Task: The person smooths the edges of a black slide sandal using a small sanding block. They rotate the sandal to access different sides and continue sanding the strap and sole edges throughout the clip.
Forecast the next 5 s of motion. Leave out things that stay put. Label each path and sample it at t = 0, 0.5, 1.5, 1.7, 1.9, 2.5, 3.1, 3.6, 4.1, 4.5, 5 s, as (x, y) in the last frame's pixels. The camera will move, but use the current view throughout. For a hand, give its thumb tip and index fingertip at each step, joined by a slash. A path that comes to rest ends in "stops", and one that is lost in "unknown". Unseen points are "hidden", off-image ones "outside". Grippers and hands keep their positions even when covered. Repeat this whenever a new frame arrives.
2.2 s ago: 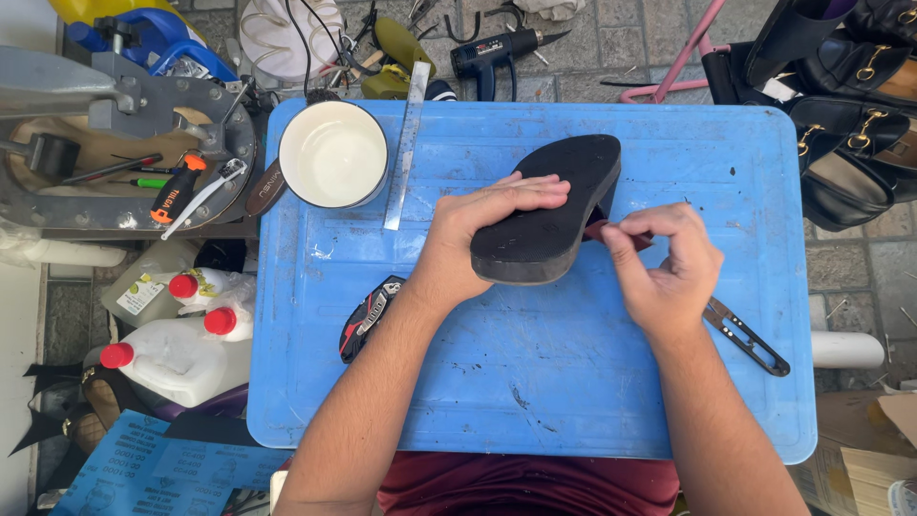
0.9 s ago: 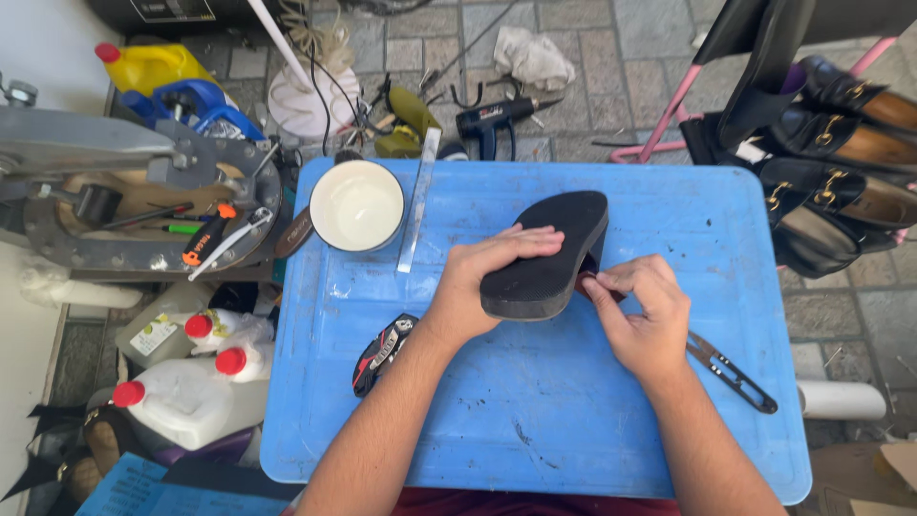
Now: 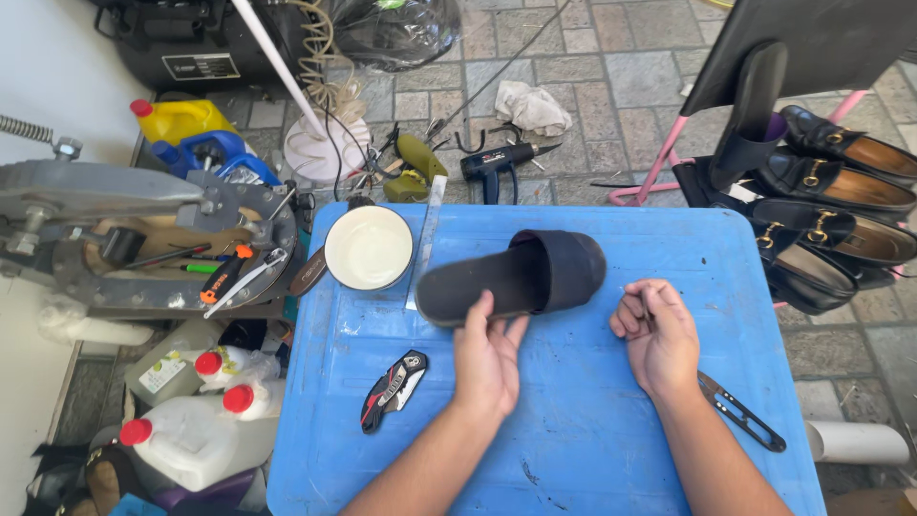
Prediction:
black slide sandal: (513, 280) (539, 316) (563, 372) (561, 374) (559, 376) (548, 358) (552, 355) (566, 363) stops
small reddish-brown sanding block: hidden hidden (641, 335) (638, 337) (636, 338) (620, 341) (612, 346) (606, 349) (592, 347) stops
left hand: (484, 295)/(494, 283) (525, 350)/(533, 345) (542, 326)/(539, 306) (543, 325)/(536, 311) (545, 329)/(534, 316) (565, 354)/(547, 322) (553, 342)/(564, 296) (559, 353)/(584, 304) (565, 341)/(584, 309) stops
right hand: (650, 286)/(630, 285) (558, 338)/(603, 323) (601, 339)/(632, 334) (595, 342)/(627, 336) (595, 345)/(626, 338) (573, 360)/(612, 338) (625, 347)/(624, 341) (600, 355)/(601, 342) (584, 350)/(589, 340) stops

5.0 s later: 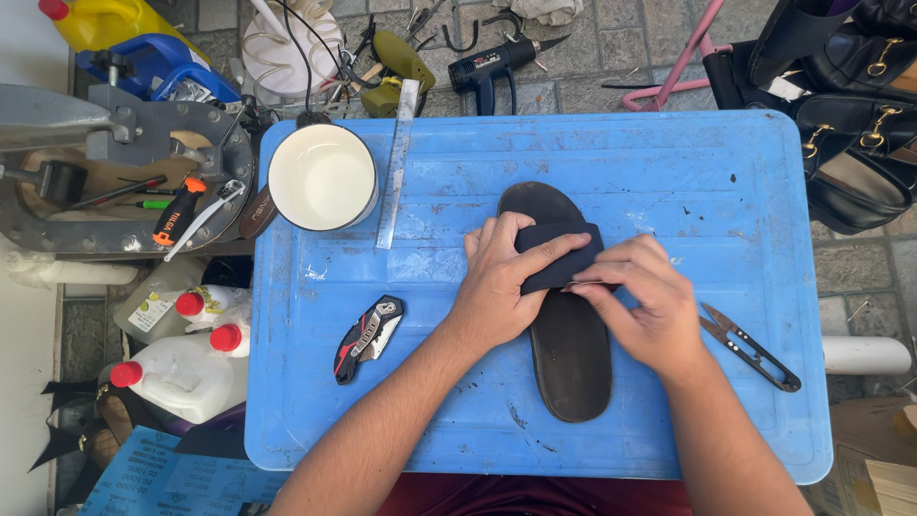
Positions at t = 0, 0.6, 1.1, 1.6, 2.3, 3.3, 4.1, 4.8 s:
small reddish-brown sanding block: (586, 285) (596, 282) (588, 284) (572, 286) (638, 266) (651, 261) (603, 272) (602, 276)
left hand: (562, 277)/(584, 239) (559, 275)/(584, 239) (563, 274)/(584, 238) (563, 275)/(584, 237) (555, 271)/(568, 221) (548, 266)/(557, 216) (563, 277)/(585, 252) (558, 274)/(582, 252)
right hand: (576, 289)/(585, 279) (579, 284)/(589, 274) (574, 286)/(581, 276) (567, 292)/(574, 282) (641, 260)/(642, 260) (638, 267)/(634, 264) (594, 282)/(601, 269) (600, 274)/(601, 259)

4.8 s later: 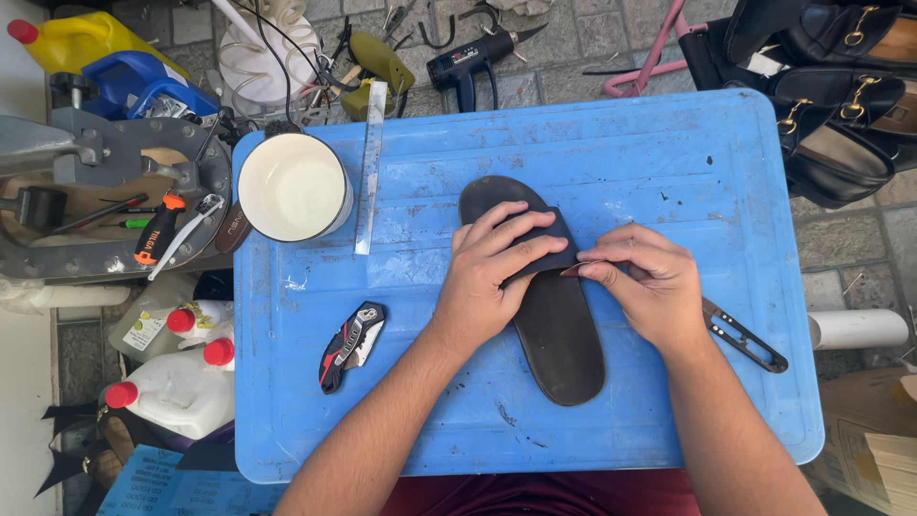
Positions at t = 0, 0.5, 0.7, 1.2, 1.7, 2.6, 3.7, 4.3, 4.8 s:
black slide sandal: (539, 290) (541, 288) (544, 290) (542, 288) (544, 289) (536, 287) (538, 226) stops
small reddish-brown sanding block: (585, 268) (580, 264) (564, 268) (575, 264) (582, 259) (588, 249) (537, 240) (536, 238) (538, 231)
left hand: (541, 269)/(562, 245) (543, 267)/(566, 243) (545, 266)/(566, 242) (546, 268)/(567, 242) (545, 268)/(566, 240) (534, 225)/(506, 202) (525, 237)/(508, 214) stops
right hand: (583, 267)/(582, 251) (578, 266)/(580, 252) (567, 269)/(574, 252) (576, 266)/(584, 252) (586, 259)/(592, 245) (595, 247)/(601, 236) (531, 259)/(540, 226) (536, 262)/(537, 232) (540, 254)/(538, 226)

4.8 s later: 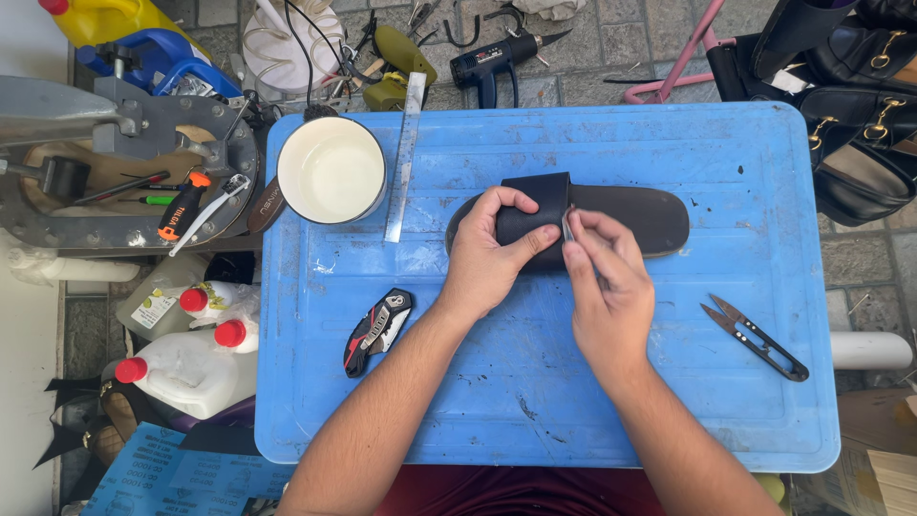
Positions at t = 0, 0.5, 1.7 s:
small reddish-brown sanding block: (569, 226) (570, 218) (571, 208)

